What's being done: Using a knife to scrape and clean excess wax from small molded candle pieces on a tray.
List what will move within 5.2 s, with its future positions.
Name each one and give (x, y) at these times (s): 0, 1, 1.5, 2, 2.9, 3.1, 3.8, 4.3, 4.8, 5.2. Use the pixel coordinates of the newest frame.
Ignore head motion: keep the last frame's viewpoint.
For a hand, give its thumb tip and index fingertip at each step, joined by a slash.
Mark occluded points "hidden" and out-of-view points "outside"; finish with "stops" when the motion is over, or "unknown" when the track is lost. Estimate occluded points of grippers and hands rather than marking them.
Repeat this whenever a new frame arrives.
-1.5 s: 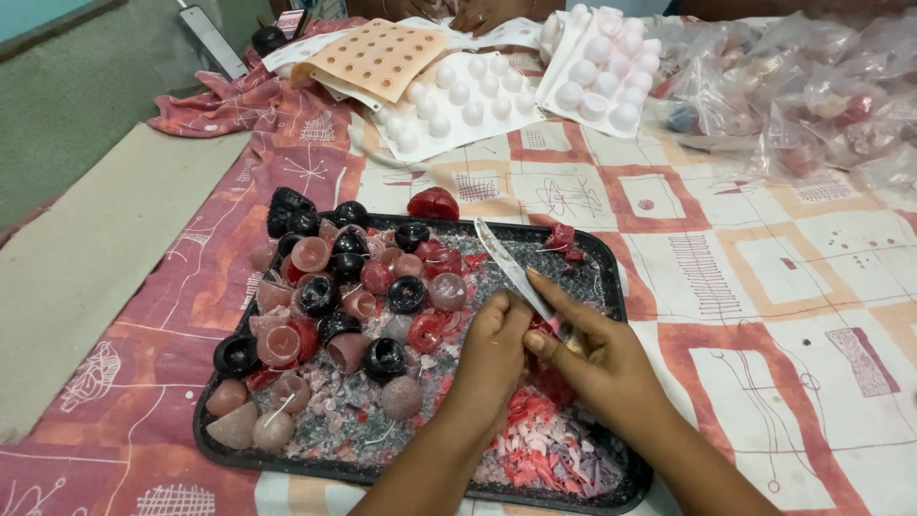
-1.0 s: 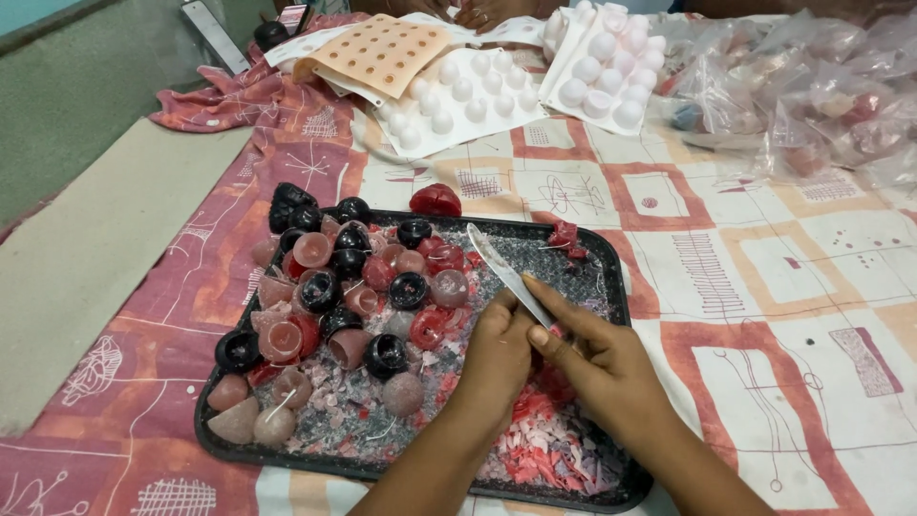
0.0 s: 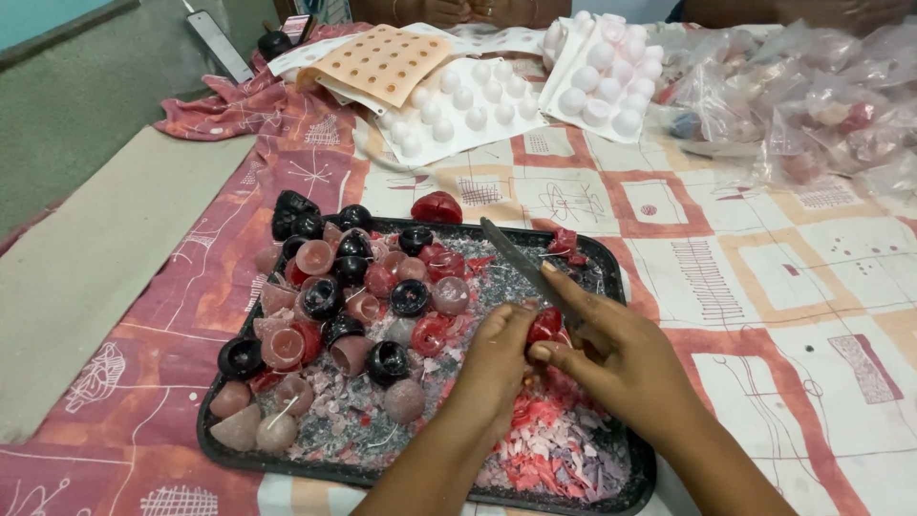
table knife with pale handle: (550, 295) (533, 304) (524, 305) (560, 286) (531, 298) (528, 306) (547, 296) (549, 291) (564, 287) (561, 297)
left hand: (527, 308)/(542, 321) (525, 313)/(540, 323) (521, 307)/(541, 309) (521, 298)/(527, 322) (516, 302)/(534, 316) (517, 298)/(539, 311) (510, 293)/(534, 308) (518, 298)/(545, 312) (540, 306)/(554, 324) (539, 313)/(555, 320)
right hand: (538, 355)/(547, 263) (533, 345)/(536, 285) (531, 342)/(532, 288) (580, 305)/(581, 252) (530, 348)/(534, 275) (530, 352)/(530, 292) (541, 349)/(547, 274) (546, 345)/(553, 257) (564, 326)/(564, 266) (546, 348)/(558, 266)

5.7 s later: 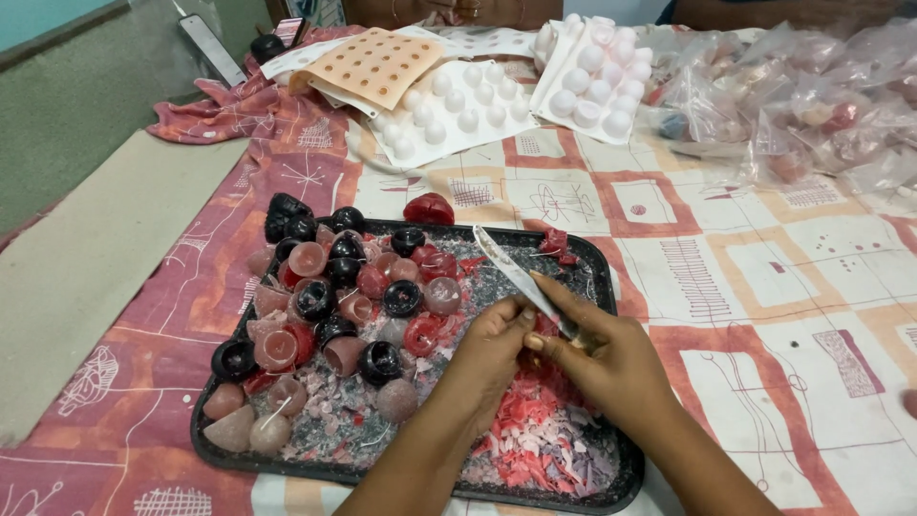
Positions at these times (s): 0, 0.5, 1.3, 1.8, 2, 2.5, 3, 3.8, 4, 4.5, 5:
table knife with pale handle: (539, 297) (539, 292) (532, 311) (521, 316) (532, 305) (543, 293) (547, 298) (530, 306) (519, 310) (548, 292) (542, 292)
small red candle piece: (542, 327) (545, 326) (544, 338) (544, 336) (544, 335) (549, 323) (549, 326) (545, 335) (550, 333) (560, 328) (551, 330)
left hand: (529, 309)/(549, 308) (533, 313)/(548, 312) (537, 317)/(553, 311) (530, 322)/(543, 327) (527, 313)/(549, 316) (536, 313)/(551, 320) (533, 315)/(550, 323) (535, 319)/(551, 321) (536, 322)/(549, 324) (542, 318)/(556, 319) (536, 312)/(544, 314)
right hand: (531, 347)/(538, 278) (531, 343)/(539, 265) (537, 353)/(534, 291) (533, 346)/(523, 291) (532, 348)/(530, 277) (527, 348)/(544, 267) (533, 346)/(545, 274) (532, 347)/(537, 287) (536, 339)/(525, 289) (541, 344)/(545, 257) (536, 356)/(536, 259)

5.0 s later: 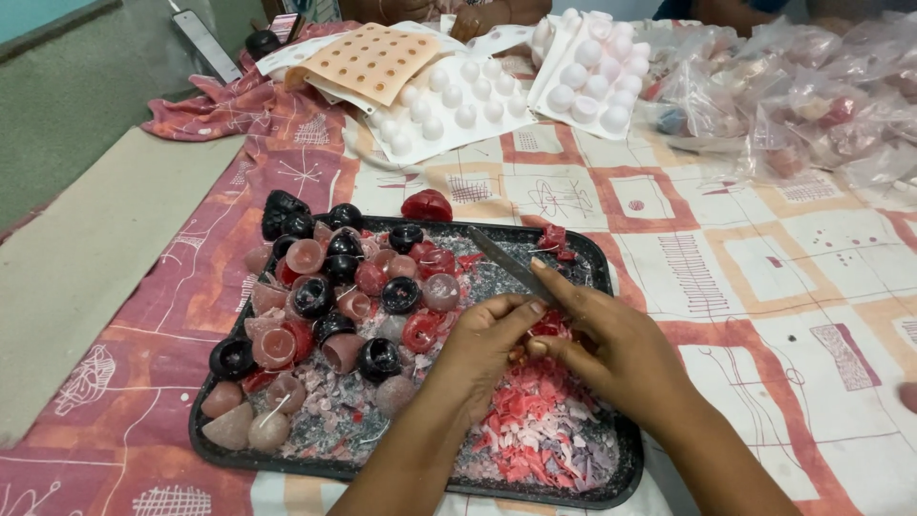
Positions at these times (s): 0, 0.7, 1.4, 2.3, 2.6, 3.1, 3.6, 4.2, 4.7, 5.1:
table knife with pale handle: (539, 287) (525, 301) (539, 288) (545, 284) (547, 285) (533, 292) (528, 287) (511, 311) (534, 290) (533, 288)
small red candle piece: (547, 325) (545, 322) (544, 320) (537, 311) (547, 322) (548, 327) (546, 324) (538, 319) (531, 316) (538, 321)
left hand: (533, 307)/(541, 309) (531, 301)/(546, 302) (526, 304)/(544, 317) (521, 300)/(541, 297) (531, 303)/(549, 302) (532, 309)/(548, 312) (533, 309)/(549, 311) (528, 307)/(546, 299) (516, 294)/(531, 309) (523, 299)/(536, 310)
right hand: (533, 351)/(532, 254) (530, 345)/(527, 280) (527, 342)/(541, 264) (534, 344)/(546, 256) (538, 351)/(544, 254) (529, 340)/(535, 269) (534, 340)/(529, 263) (531, 347)/(524, 299) (527, 345)/(535, 263) (529, 348)/(536, 260)

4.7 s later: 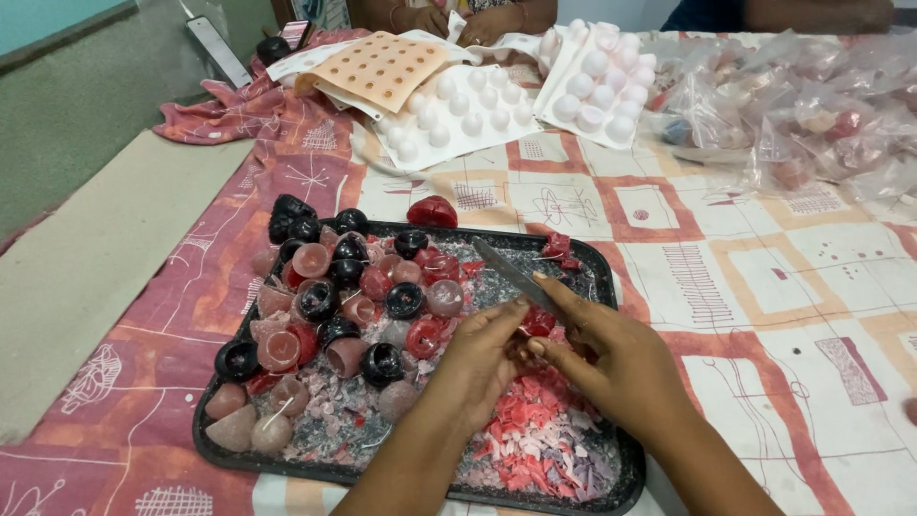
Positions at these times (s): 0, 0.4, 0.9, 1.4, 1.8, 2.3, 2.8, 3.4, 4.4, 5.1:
table knife with pale handle: (540, 297) (540, 295) (531, 293) (521, 308) (549, 287) (534, 300) (553, 292) (551, 291) (594, 275) (608, 258)
small red candle piece: (537, 322) (544, 328) (541, 329) (537, 325) (534, 321) (541, 329) (540, 320) (554, 317) (600, 412) (593, 403)
left hand: (522, 301)/(537, 316) (529, 306)/(542, 317) (525, 304)/(542, 314) (524, 306)/(542, 307) (514, 299)/(532, 312) (523, 307)/(537, 317) (521, 306)/(530, 295) (537, 307)/(549, 311) (616, 398)/(563, 303) (615, 437)/(613, 414)
right hand: (533, 353)/(542, 270) (534, 355)/(542, 267) (526, 352)/(532, 266) (534, 346)/(529, 289) (561, 317)/(555, 273) (523, 353)/(530, 274) (543, 350)/(554, 263) (573, 341)/(558, 276) (589, 310)/(603, 251) (608, 282)/(614, 247)

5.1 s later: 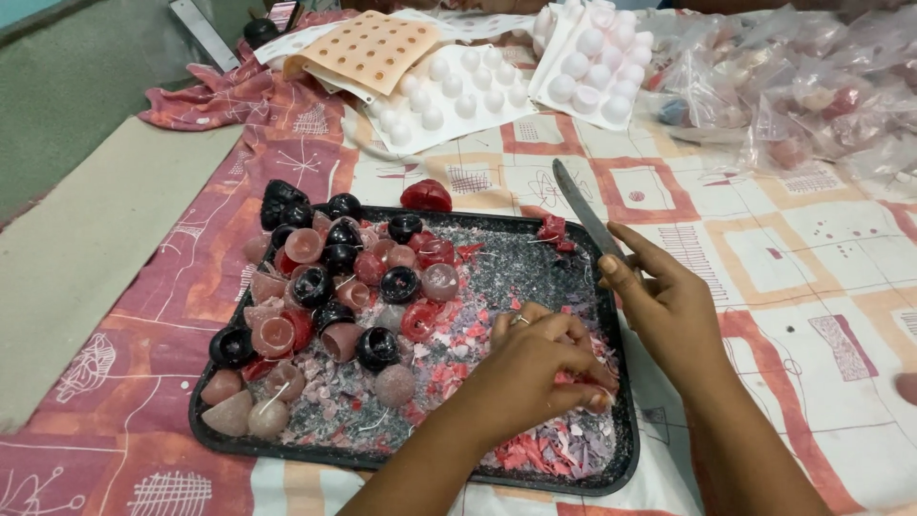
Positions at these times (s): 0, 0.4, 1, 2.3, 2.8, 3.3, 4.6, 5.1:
table knife with pale handle: (603, 239) (588, 259) (575, 270) (530, 282) (506, 300) (557, 272) (533, 271) (533, 276)
small red candle piece: (587, 384) (562, 324) (547, 310) (538, 314) stops
left hand: (610, 417)/(608, 395) (554, 313)/(556, 317) (533, 290)/(542, 302) (519, 290)/(534, 299) (516, 296)/(535, 295) (520, 286)/(525, 300) (525, 296)/(529, 313) (522, 294)/(529, 311)
right hand: (603, 264)/(609, 228) (578, 289)/(592, 247) (559, 305)/(562, 273) (526, 341)/(533, 263) (523, 333)/(509, 279) (577, 277)/(556, 254) (530, 331)/(538, 250) (528, 330)/(542, 260)

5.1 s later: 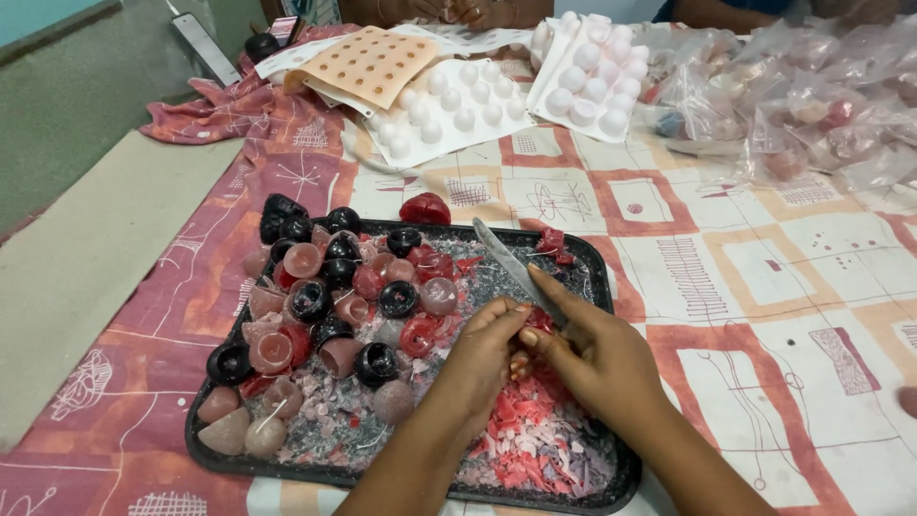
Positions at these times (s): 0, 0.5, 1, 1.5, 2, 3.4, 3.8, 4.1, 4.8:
table knife with pale handle: (533, 290) (525, 296) (516, 304) (518, 301) (543, 299) (532, 285) (531, 295) (521, 301) (513, 311)
left hand: (522, 308)/(528, 325) (525, 313)/(536, 322) (525, 317)/(533, 326) (524, 301)/(535, 311) (525, 303)/(537, 313) (517, 305)/(535, 318) (513, 301)/(537, 312) (513, 303)/(536, 300) (513, 312)/(531, 308)
right hand: (528, 344)/(541, 274) (527, 346)/(527, 281) (521, 354)/(516, 291) (516, 371)/(521, 275) (570, 306)/(573, 253) (524, 346)/(533, 263) (526, 349)/(535, 282) (520, 346)/(524, 292) (520, 348)/(521, 303)

